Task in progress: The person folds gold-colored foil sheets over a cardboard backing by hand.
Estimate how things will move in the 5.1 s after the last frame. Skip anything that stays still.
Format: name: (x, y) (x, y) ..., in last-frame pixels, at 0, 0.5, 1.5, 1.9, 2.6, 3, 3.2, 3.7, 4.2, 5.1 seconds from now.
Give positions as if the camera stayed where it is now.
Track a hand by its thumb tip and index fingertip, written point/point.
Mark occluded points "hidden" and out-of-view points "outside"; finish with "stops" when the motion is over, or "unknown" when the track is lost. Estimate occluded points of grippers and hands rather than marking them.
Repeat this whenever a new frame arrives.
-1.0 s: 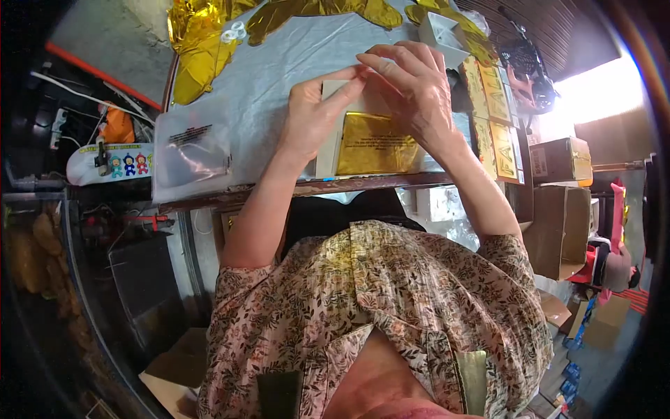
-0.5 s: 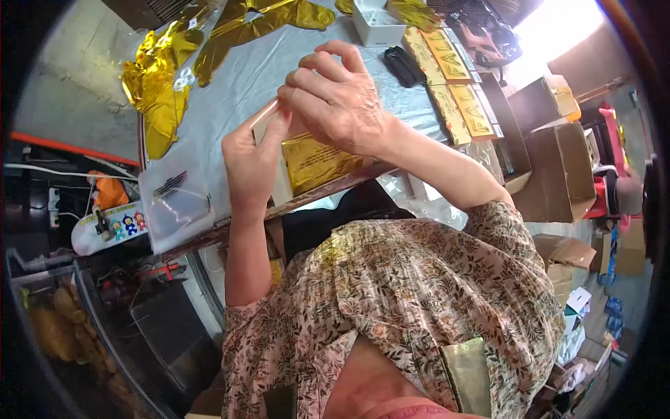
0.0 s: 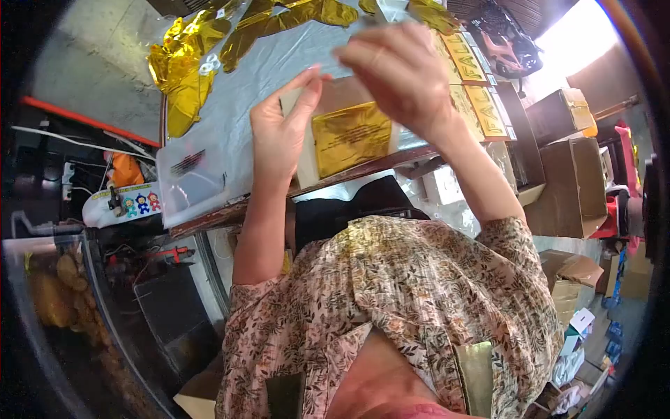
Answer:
gold foil and cardboard in clear bag: (349, 132) (360, 121) (318, 98) (322, 102) (325, 109) (330, 115) stops
left hand: (317, 85)/(319, 70) (349, 82)/(346, 68) (266, 63)/(273, 56) (273, 71)/(287, 68) (277, 72)/(294, 71) (282, 89)/(286, 85) (281, 94)/(284, 87) (277, 102)/(290, 90) (275, 111)/(290, 92) (268, 113)/(281, 96)
right hand: (359, 62)/(347, 48) (365, 78)/(354, 61) (532, 161)/(530, 159) (447, 256)/(447, 255) (364, 52)/(357, 50) (347, 66)/(348, 66) (349, 73)/(349, 72) (363, 78)/(349, 72) (313, 103)/(310, 77) (357, 93)/(356, 72)

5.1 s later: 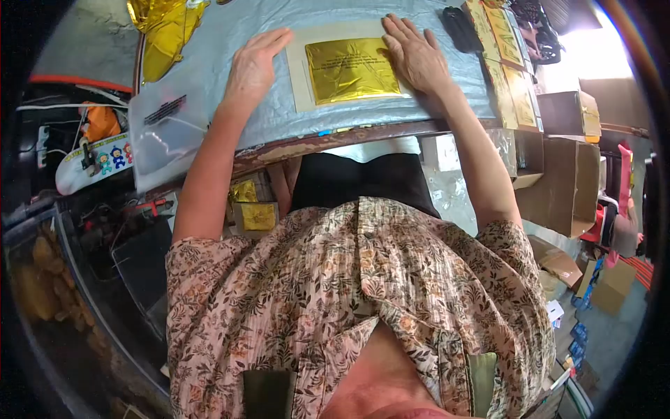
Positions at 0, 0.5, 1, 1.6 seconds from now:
gold foil and cardboard in clear bag: (350, 67) (328, 73) (326, 75) (253, 208)
left hand: (270, 51)/(290, 32) (284, 140)/(277, 113) (342, 186)/(337, 170) (291, 235)/(297, 215)
right hand: (386, 42)/(387, 18) (373, 28)/(381, 22) (359, 36)/(366, 33) (281, 196)/(272, 176)

